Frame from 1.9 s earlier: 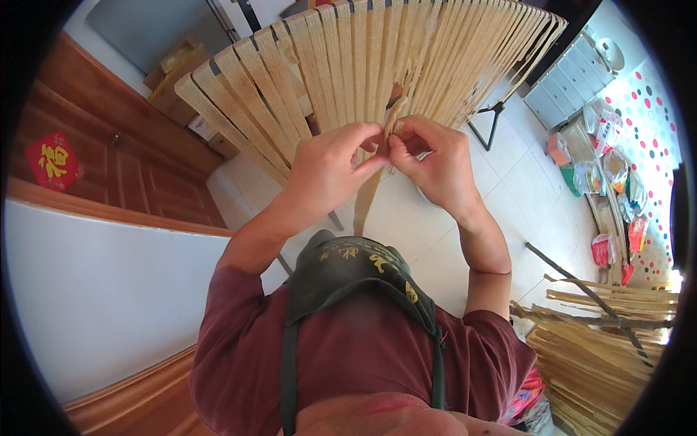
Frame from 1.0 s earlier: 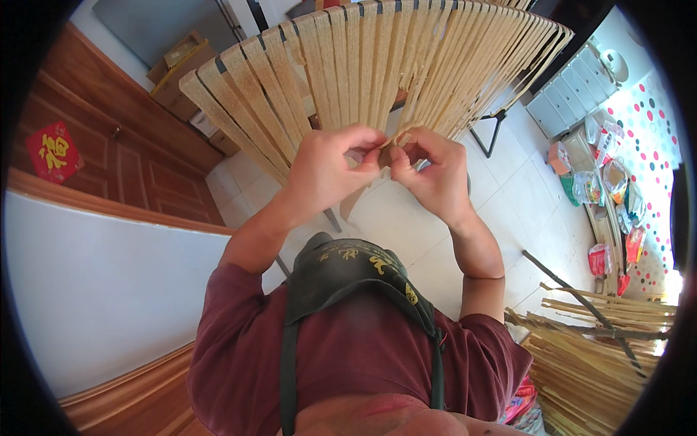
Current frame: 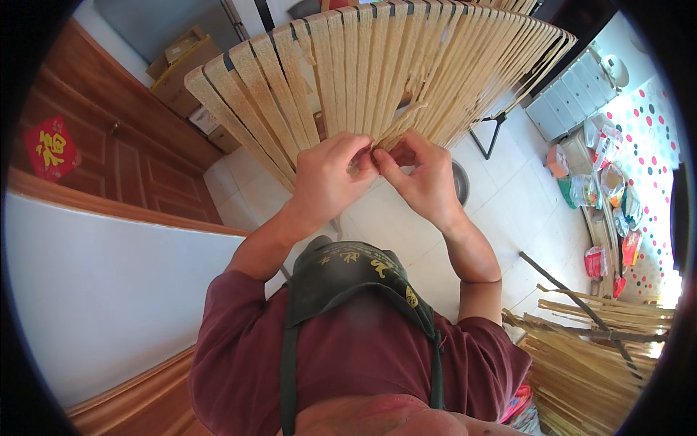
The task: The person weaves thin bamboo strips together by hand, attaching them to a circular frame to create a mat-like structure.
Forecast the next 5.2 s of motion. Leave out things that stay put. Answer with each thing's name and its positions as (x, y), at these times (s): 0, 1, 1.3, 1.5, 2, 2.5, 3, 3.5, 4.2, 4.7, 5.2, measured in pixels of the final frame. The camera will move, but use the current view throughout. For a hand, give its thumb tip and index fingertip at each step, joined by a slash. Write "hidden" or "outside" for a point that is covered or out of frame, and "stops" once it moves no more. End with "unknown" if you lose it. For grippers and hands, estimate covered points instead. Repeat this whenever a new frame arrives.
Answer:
long tan strip: (372, 153) (378, 155) (382, 156) (387, 166) (280, 171) (234, 191) (125, 151) (156, 22) outside outside outside
left hand: (366, 157)/(368, 143) (371, 148)/(365, 142) (374, 146)/(367, 139) (374, 183)/(368, 169) (276, 156)/(283, 147) (214, 213)/(202, 188) (112, 146)/(104, 128) (155, 5)/outside outside outside outside
right hand: (378, 156)/(392, 156) (377, 163)/(390, 160) (383, 158)/(395, 159) (395, 139)/(407, 146) (334, 239)/(321, 227) (283, 237)/(279, 235) (261, 236)/(245, 213) (295, 176)/(288, 168) (317, 133)/(311, 127) (326, 132)/(323, 128) (320, 134)/(317, 128)

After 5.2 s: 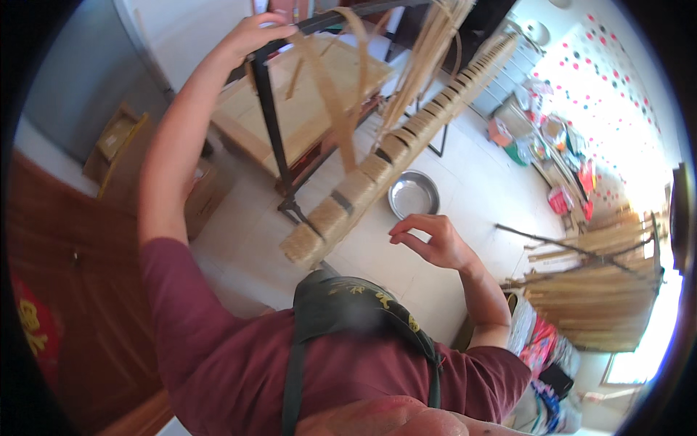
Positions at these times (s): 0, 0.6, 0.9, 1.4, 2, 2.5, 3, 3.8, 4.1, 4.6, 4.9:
long tan strip: (296, 38) (287, 37) (312, 86) stops
wide tan strip: (302, 245) (302, 245) (302, 245) (302, 245) (288, 239) (286, 269) (293, 255) stops
left hand: (294, 32)/(286, 26) (281, 33)/(267, 21) (286, 93)/(294, 82) (289, 263)/(300, 223) (274, 232)/(280, 195) (274, 269)/(309, 197) (268, 210)/(264, 227) (295, 224)/(271, 228) (266, 240)/(272, 206) (299, 216)/(317, 202) (305, 217)/(310, 198)
right hand: (401, 238)/(395, 233) (407, 252)/(403, 245) (411, 248)/(408, 242) (339, 286)/(327, 245) (322, 274)/(338, 266) (344, 283)/(335, 269) (368, 249)/(344, 239) (338, 284)/(328, 276) (343, 259)/(351, 229) (337, 263)/(349, 242) (366, 226)/(364, 206)

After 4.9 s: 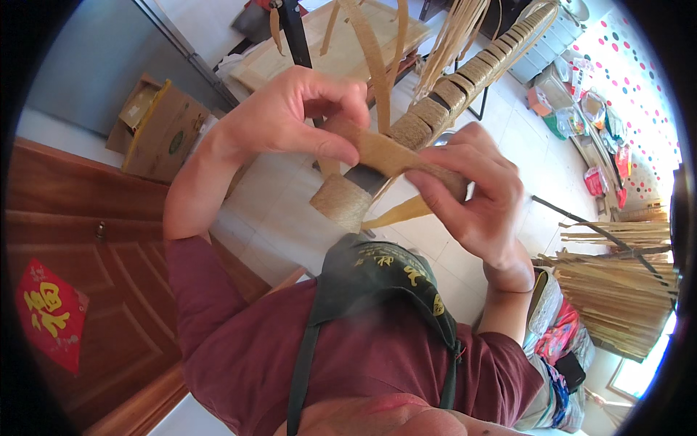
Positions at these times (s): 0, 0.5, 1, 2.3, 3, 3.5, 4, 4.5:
wide tan strip: (383, 153) (373, 159) (375, 171) (370, 175) stops
wide tan strip: (411, 131) (411, 131) (411, 131) (403, 131) (396, 144) stops
tan strip: (431, 112) (431, 112) (431, 112) (431, 112) (431, 112) (431, 112) (434, 111) (423, 124)
left hand: (351, 164)/(357, 142) (361, 145)/(325, 134) (346, 150)/(320, 147) (361, 132)/(361, 122) (374, 127)/(349, 123) (366, 107)/(384, 106) (382, 112)/(388, 95) (390, 104)/(368, 98)
right hand: (422, 177)/(423, 153) (425, 202)/(415, 182) (413, 212)/(416, 218) (411, 174)/(421, 158) (424, 195)/(425, 171) (414, 179)/(430, 146) (439, 142)/(445, 129) (445, 155)/(457, 157)

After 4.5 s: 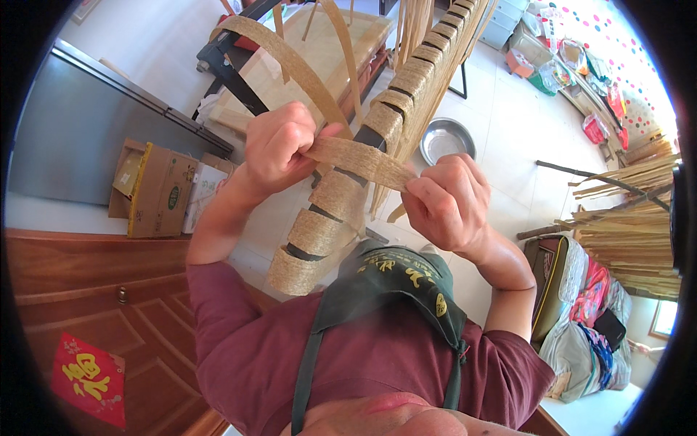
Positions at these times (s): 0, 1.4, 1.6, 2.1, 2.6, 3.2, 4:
tan strip: (383, 122) (381, 130) (375, 133) stops
narrow tan strip: (395, 102) (395, 102) (395, 102) (395, 102) (389, 101) (390, 109) (383, 113)
left hand: (339, 135)/(311, 140) (348, 114)/(328, 112) (354, 123)/(325, 124) (355, 114)/(365, 91) (346, 96)/(358, 86) (347, 94)/(340, 120) (381, 114)/(392, 85)
right hand: (406, 174)/(415, 178) (426, 153)/(428, 146) (415, 168)/(428, 160) (400, 139)/(418, 110) (415, 126)/(414, 108) (420, 129)/(403, 150) (410, 128)/(425, 98)

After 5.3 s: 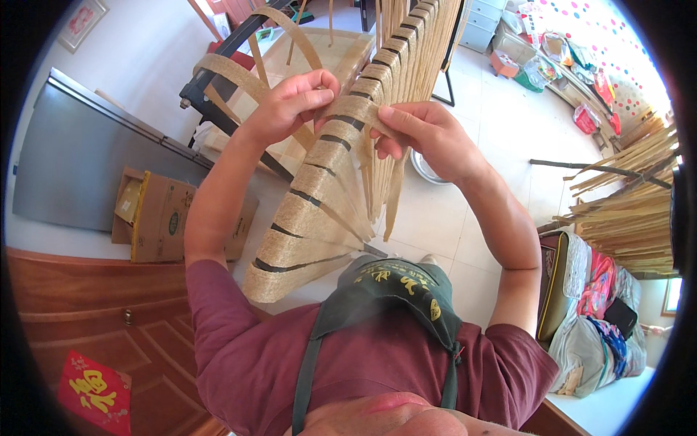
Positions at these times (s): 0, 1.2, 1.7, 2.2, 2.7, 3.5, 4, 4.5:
narrow tan strip: (367, 87) (367, 73) (364, 89) stops
left hand: (329, 93)/(336, 96) (331, 68)/(338, 76) (340, 72)/(340, 97) (359, 100)/(369, 78) (348, 70)/(353, 55) (360, 70)/(366, 60) (363, 61)/(370, 46) (360, 40)/(363, 61)
right hand: (385, 109)/(372, 138) (404, 80)/(399, 94) (396, 102)/(391, 129) (384, 112)/(396, 87) (401, 85)/(401, 70) (402, 88)/(404, 79) (402, 77)/(405, 55) (409, 65)/(395, 83)

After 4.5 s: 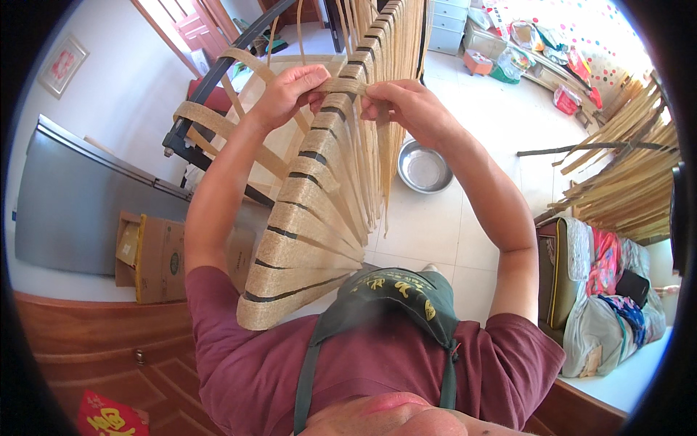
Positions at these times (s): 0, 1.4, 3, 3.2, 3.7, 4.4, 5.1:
left hand: (321, 70)/(327, 89) (329, 67)/(333, 64) (340, 50)/(345, 61) (342, 51)/(350, 61) (359, 62)/(360, 50) (340, 33)/(342, 45) (337, 45)/(346, 53)
right hand: (371, 87)/(361, 106) (373, 72)/(363, 89) (382, 60)/(379, 79) (381, 68)/(385, 82) (382, 65)/(394, 46) (386, 44)/(384, 59) (382, 48)/(378, 63)

